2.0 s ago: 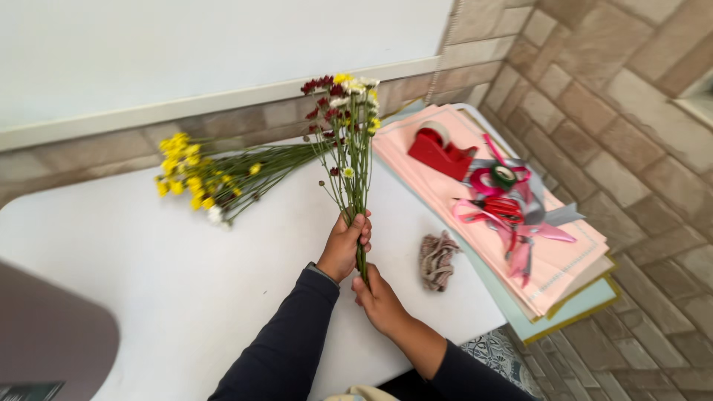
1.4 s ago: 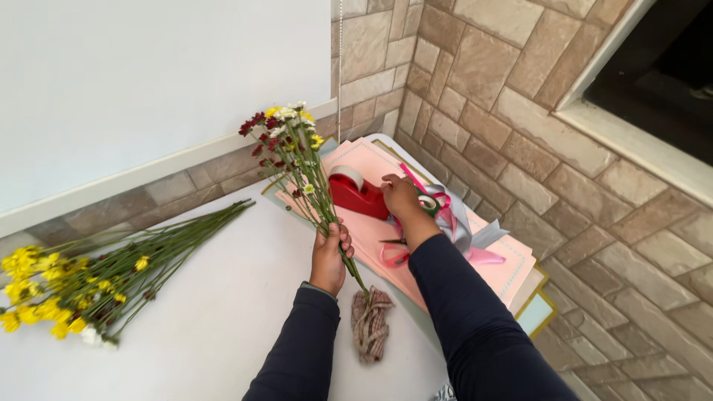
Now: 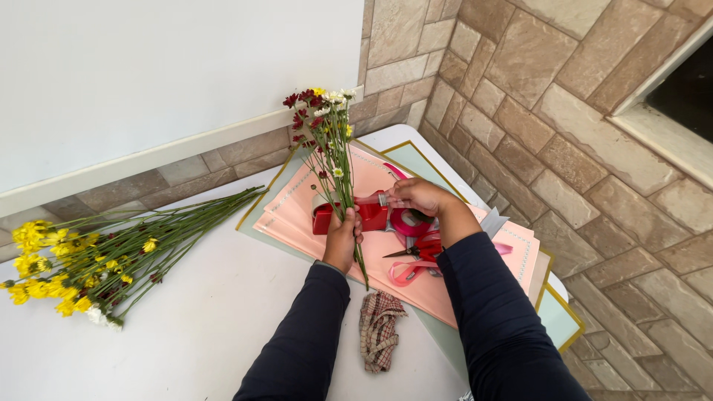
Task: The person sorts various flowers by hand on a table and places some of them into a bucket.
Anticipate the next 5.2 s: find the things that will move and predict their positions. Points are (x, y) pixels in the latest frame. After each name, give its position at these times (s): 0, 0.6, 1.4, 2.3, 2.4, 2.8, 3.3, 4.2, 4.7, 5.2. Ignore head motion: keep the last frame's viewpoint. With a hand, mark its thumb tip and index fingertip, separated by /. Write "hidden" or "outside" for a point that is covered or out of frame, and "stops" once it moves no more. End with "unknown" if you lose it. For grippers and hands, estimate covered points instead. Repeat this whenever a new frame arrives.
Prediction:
small mixed bouquet of maroon, white and yellow flowers: (336, 173) (327, 176) (326, 177) (102, 306) (105, 300) (112, 295) (114, 290) (86, 305) (89, 306) (133, 291)
red tape dispenser: (354, 214) (350, 216) (349, 214) (328, 215) stops
left hand: (348, 207)/(356, 208) (338, 210)/(348, 212) (335, 208)/(347, 211) (146, 335)/(167, 326) (141, 336)/(162, 326) (134, 339)/(156, 332) (141, 338)/(165, 332) (137, 341)/(152, 336) (132, 354)/(153, 346) (158, 348)/(177, 343)
right hand: (390, 192)/(391, 195) (394, 201)/(397, 206) (404, 186)/(406, 186) (172, 388)/(181, 387) (175, 371)/(183, 366) (182, 360)/(195, 351) (177, 374)/(186, 353) (174, 396)/(179, 391) (185, 373)/(188, 357) (177, 390)/(176, 377)

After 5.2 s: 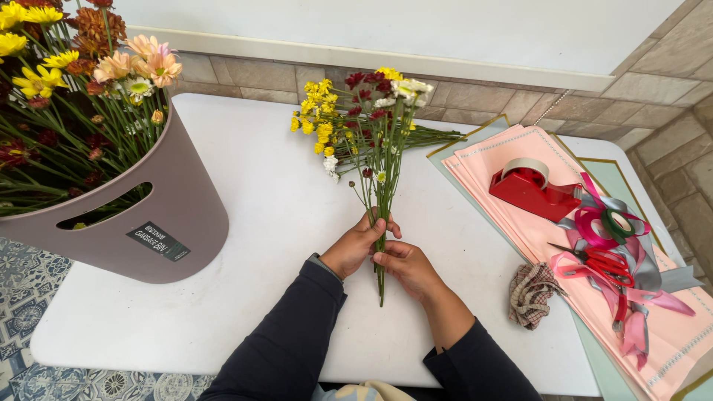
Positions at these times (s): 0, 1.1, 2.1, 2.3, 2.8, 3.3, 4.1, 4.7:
small mixed bouquet of maroon, white and yellow flowers: (382, 167) (351, 170) (337, 168) (328, 170) (327, 187) (336, 183) (309, 188) (302, 176)
left hand: (383, 217)/(390, 222) (387, 220)/(392, 216) (381, 216)/(377, 194) (390, 227)/(388, 214) (379, 218)/(380, 212) (383, 228)/(371, 214) (380, 225)/(380, 195) (381, 226)/(371, 195)
right hand: (372, 255)/(370, 246) (390, 247)/(386, 245) (394, 248)/(397, 249) (388, 249)/(398, 242) (393, 253)/(402, 237) (395, 192)/(395, 184) (380, 203)/(370, 191) (419, 157)/(415, 118)

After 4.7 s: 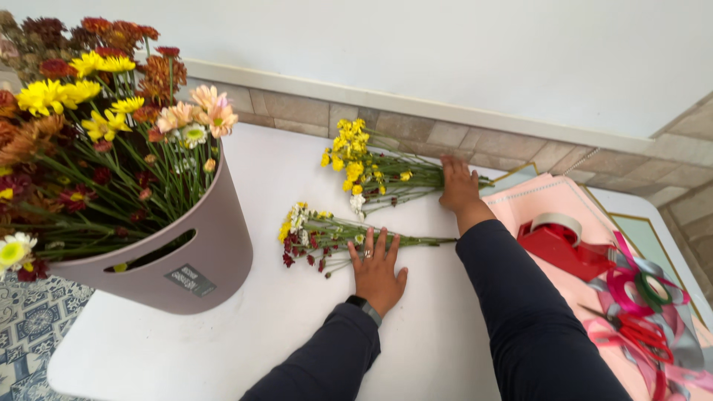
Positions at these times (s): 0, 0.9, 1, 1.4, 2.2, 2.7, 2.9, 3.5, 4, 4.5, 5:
small mixed bouquet of maroon, white and yellow flowers: (345, 237) (349, 234) (346, 229) (341, 206) (346, 201) stops
large bunch of mostly yellow flowers: (393, 172) (404, 145) (415, 144) (430, 193) (407, 221) (397, 223) (397, 217) (374, 216) (391, 235) (391, 233) (386, 221)
yellow flower stem with small blooms: hidden hidden hidden hidden hidden hidden (444, 193) (456, 210) (476, 248) (475, 271) (475, 271)
left hand: (406, 271)/(397, 237) (398, 262)/(395, 232) (387, 244)/(395, 225) (377, 228)/(390, 223) (412, 248)/(398, 250) (415, 271)/(408, 248) (412, 270)/(409, 248) (394, 260)/(393, 248) (408, 283)/(408, 271) (412, 278)/(412, 263) (406, 269)/(401, 248)
right hand: (445, 198)/(443, 159) (444, 181)/(456, 165) (442, 190)/(458, 175) (446, 280)/(452, 273) (395, 276)/(413, 271) (410, 268)/(407, 269) (415, 267)/(412, 264) (440, 282)/(432, 275) (482, 303)/(482, 297) (431, 294)/(436, 283) (408, 281)/(411, 276)

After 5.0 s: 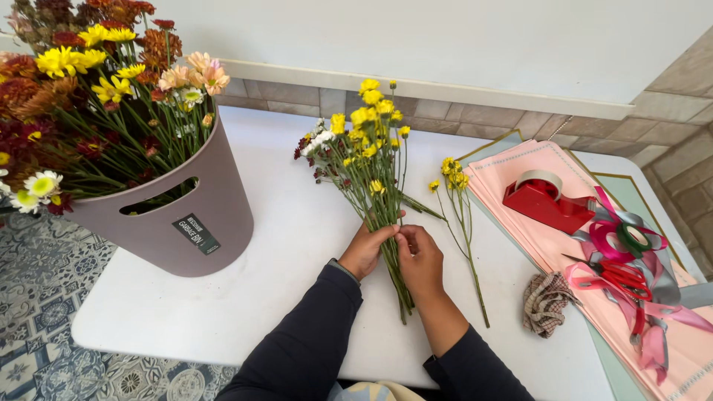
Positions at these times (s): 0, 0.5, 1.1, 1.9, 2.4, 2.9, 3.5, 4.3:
large bunch of mostly yellow flowers: (377, 184) (374, 185) (373, 187) (377, 192) (381, 194) (374, 194) (378, 208) (366, 196)
white flower stem: hidden hidden hidden (394, 171) (409, 185) (400, 229) (386, 213) (359, 197)
left hand: (397, 227)/(392, 209) (395, 224)/(382, 203) (400, 225)/(379, 204) (368, 217)/(374, 202) (387, 218)/(387, 216) (377, 213)/(380, 214) (399, 234)/(383, 221) (406, 231)/(370, 208)
right hand: (399, 235)/(401, 230) (394, 242)/(397, 238) (378, 259)/(385, 256) (406, 254)/(397, 252) (437, 249)/(435, 245) (457, 278)/(447, 268) (435, 264)/(430, 257) (361, 207)/(365, 187)

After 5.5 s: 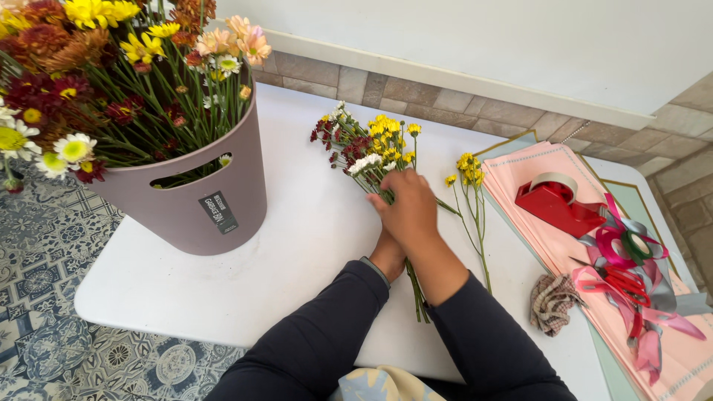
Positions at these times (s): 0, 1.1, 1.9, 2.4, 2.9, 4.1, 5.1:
large bunch of mostly yellow flowers: (388, 178) (393, 198) (393, 190) (395, 186) (399, 187) (398, 177) (384, 173)
white flower stem: (377, 184) (403, 202) (509, 210) (507, 221) (505, 224) (557, 250) (557, 250)
yellow flower stem with fuller blooms: hidden hidden hidden hidden hidden (420, 168) (473, 166)
left hand: (418, 226)/(382, 202) (436, 231)/(395, 197) (428, 226)/(393, 202) (428, 226)/(403, 205) (427, 226)/(405, 206) (418, 219)/(385, 187) (406, 222)/(387, 193)
right hand: (372, 197)/(385, 191) (405, 217)/(412, 204) (491, 214)/(502, 217) (483, 226)/(501, 228) (497, 229)/(506, 226) (433, 239)/(430, 229) (483, 230)/(479, 221)

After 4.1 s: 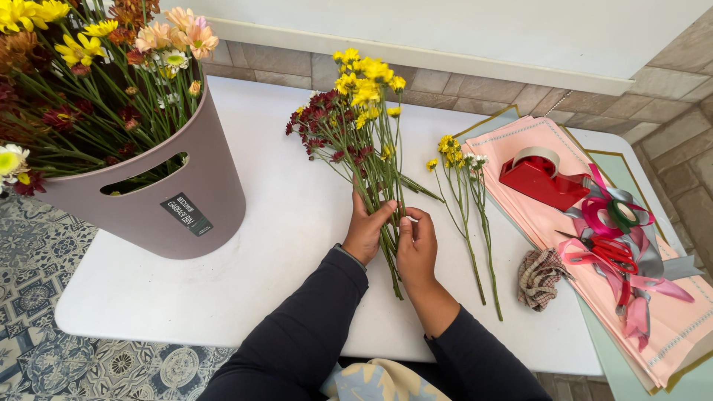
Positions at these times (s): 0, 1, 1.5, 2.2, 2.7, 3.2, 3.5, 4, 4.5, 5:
large bunch of mostly yellow flowers: (371, 162) (358, 159) (364, 161) (373, 165) (385, 163) (384, 172) (380, 172) (382, 171) (378, 164) (378, 164)
yellow flower stem with fuller blooms: (392, 150) (444, 144) (462, 184) (449, 187) (454, 200) stops
maroon flower stem: hidden hidden hidden hidden hidden hidden (366, 177) (413, 168) (503, 180) (472, 197)
left hand: (393, 202)/(360, 172) (384, 207)/(364, 179) (388, 210)/(367, 180) (395, 212)/(373, 180) (403, 216)/(385, 180) (406, 215)/(382, 179) (395, 210)/(373, 177) (396, 203)/(378, 182) (388, 199)/(359, 171) (386, 199)/(358, 172)
right hand: (410, 221)/(406, 211) (459, 208)/(454, 200) (465, 223)/(490, 210) (458, 231)/(473, 224) (401, 235)/(414, 221) (402, 232)/(406, 225) (380, 240)/(394, 219) (405, 228)/(396, 215) (497, 230)/(506, 219) (488, 236)/(490, 227)

